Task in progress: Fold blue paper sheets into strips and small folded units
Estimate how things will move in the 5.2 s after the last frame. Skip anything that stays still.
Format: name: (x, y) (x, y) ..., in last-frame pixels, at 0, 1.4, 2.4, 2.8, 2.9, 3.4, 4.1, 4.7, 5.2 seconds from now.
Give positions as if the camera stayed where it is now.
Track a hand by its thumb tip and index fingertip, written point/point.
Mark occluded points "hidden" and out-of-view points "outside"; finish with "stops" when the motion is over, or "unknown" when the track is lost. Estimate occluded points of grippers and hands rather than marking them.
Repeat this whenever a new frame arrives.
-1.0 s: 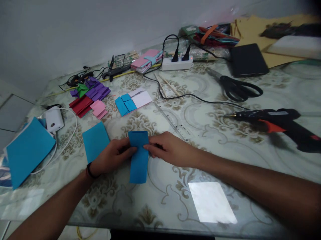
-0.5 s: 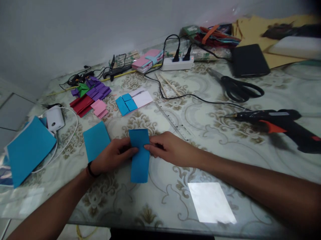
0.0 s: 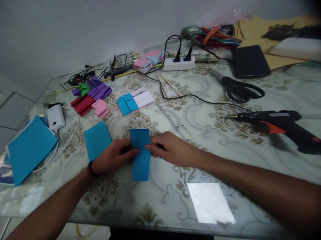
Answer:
folded blue paper strip: (141, 154) (141, 150) (141, 147) (141, 147) (141, 147) (140, 145) (139, 143) stops
left hand: (140, 151)/(134, 156) (138, 148)/(133, 156) (137, 144)/(129, 155) (137, 145)/(129, 157) (137, 145)/(129, 157) (136, 144)/(130, 155) (137, 142)/(131, 154) (136, 142)/(131, 152) (135, 140)/(132, 151)

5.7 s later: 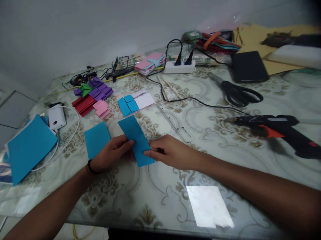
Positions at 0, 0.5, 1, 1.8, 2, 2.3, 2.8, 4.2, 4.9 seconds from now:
folded blue paper strip: (138, 141) (137, 140) (136, 139) (136, 138) (137, 140) (138, 141) (138, 143) (141, 146) (141, 147)
left hand: (135, 141)/(132, 151) (135, 141)/(132, 153) (135, 140)/(132, 151) (134, 140)/(133, 150) (136, 142)/(133, 153) (138, 144)/(133, 156) (138, 145)/(132, 158) (138, 147)/(133, 158) (139, 149)/(134, 158)

